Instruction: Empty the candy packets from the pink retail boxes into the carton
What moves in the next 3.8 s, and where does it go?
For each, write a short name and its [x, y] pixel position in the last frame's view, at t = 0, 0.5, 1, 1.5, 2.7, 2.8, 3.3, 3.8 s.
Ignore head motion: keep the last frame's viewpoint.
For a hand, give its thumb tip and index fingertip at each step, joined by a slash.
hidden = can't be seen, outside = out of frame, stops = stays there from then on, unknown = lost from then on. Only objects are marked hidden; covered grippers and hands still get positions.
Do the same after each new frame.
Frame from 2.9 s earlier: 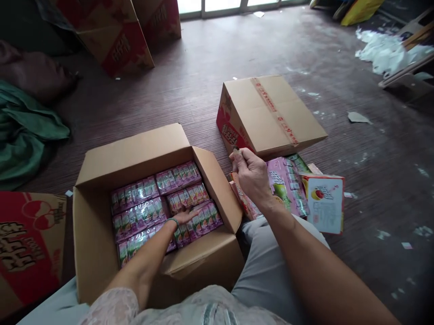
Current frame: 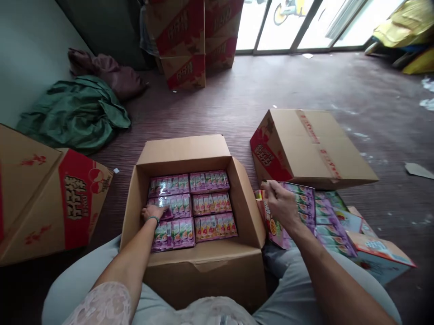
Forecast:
purple passion-fruit candy box: [170, 207] [173, 207] [180, 206] [201, 234] [192, 228] [197, 227] [205, 238] [204, 238]
small utility knife: [264, 184] [247, 189] [234, 197] hidden hidden [255, 229] hidden hidden
left hand: [169, 204]/[151, 205] [167, 198]/[151, 203] [173, 193]/[156, 195] [182, 260]/[168, 225] [171, 261]/[160, 229] [174, 259]/[163, 227] [180, 282]/[166, 248] [180, 292]/[165, 255]
right hand: [265, 187]/[264, 192] [249, 193]/[250, 199] [234, 197]/[236, 205] [210, 229]/[213, 232] [268, 243]/[264, 241] [259, 238]/[257, 236] [203, 277]/[197, 269] [207, 262]/[207, 260]

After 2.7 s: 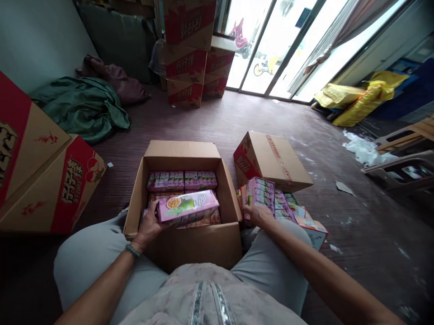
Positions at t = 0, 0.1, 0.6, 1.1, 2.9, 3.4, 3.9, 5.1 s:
purple passion-fruit candy box: [189, 208] [191, 208] [198, 214] [198, 217] [302, 194] stops
purple passion-fruit candy box: [146, 218] [146, 218] [146, 218] [146, 218] [146, 218] [179, 204] [218, 188] [199, 223]
small utility knife: hidden [236, 201] hidden hidden [234, 173] [227, 173] [231, 171] hidden
left hand: [177, 221]/[167, 200] [178, 220]/[169, 199] [184, 232]/[174, 210] [184, 238]/[173, 216] unknown
right hand: [244, 209]/[242, 210] [239, 205]/[238, 206] [204, 220]/[199, 219] [206, 215]/[204, 216] [234, 174]/[237, 180] [228, 174]/[228, 179] [231, 174]/[231, 181] [226, 209]/[225, 210]

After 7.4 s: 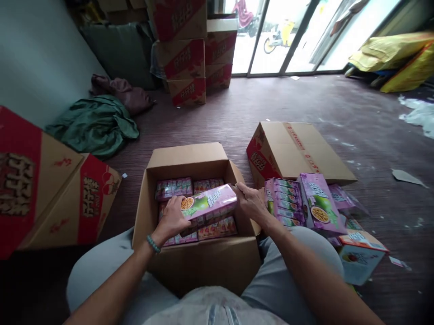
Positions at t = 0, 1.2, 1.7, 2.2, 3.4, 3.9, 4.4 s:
purple passion-fruit candy box: [205, 205] hidden [334, 201] [337, 188] [323, 189] stops
purple passion-fruit candy box: [174, 189] [174, 189] [174, 189] [174, 189] [180, 201] [198, 239] [211, 232]
small utility knife: [235, 186] [286, 219] hidden hidden [234, 181] hidden hidden
right hand: [235, 188]/[235, 196] [279, 223]/[279, 227] [401, 217]/[406, 216] [318, 183]/[320, 185] [233, 182]/[233, 180] [215, 234]/[211, 233] [187, 251]/[187, 248]

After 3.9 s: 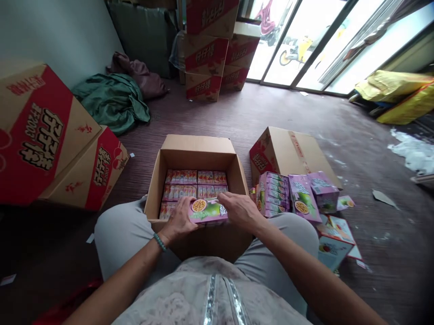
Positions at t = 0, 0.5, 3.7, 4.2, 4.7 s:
purple passion-fruit candy box: [207, 211] [217, 208] [304, 203] stops
left hand: [199, 220]/[195, 199] [201, 225]/[195, 203] [195, 183]/[189, 188] unknown
right hand: [226, 204]/[221, 205] [201, 215]/[200, 214] [234, 181]/[234, 177] [238, 182]/[237, 178] [236, 180]/[235, 179]

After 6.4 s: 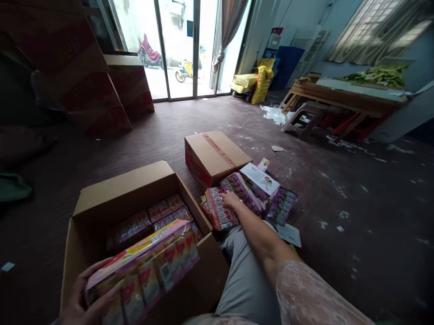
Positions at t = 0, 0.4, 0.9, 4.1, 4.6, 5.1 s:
pink and yellow grapefruit candy box: hidden [150, 269] [150, 276] [250, 185] stops
pink and yellow grapefruit candy box: [173, 218] [173, 218] [173, 218] [175, 221] [156, 247] [145, 267]
small utility knife: hidden hidden hidden [182, 188] [168, 204] hidden
right hand: [223, 201]/[220, 195] [195, 216]/[189, 205] [139, 287]/[141, 283] [181, 190]/[182, 191] [168, 209]/[172, 214] [112, 314]/[118, 308]

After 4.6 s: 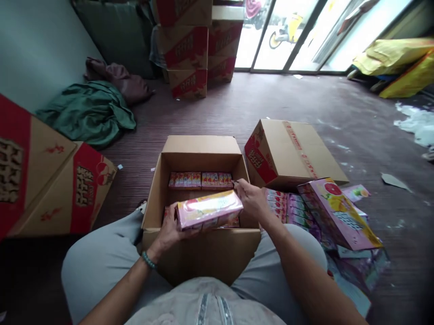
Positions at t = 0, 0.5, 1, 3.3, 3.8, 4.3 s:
pink and yellow grapefruit candy box: [209, 210] [198, 223] [199, 227] [324, 217] stops
left hand: [197, 227]/[183, 202] [181, 251]/[168, 225] [180, 249]/[168, 227] [190, 209]/[184, 200] unknown
right hand: [235, 187]/[236, 193] [178, 240]/[180, 238] [175, 238]/[176, 239] [236, 180]/[239, 176] [229, 181]/[231, 178] [227, 181]/[228, 175]

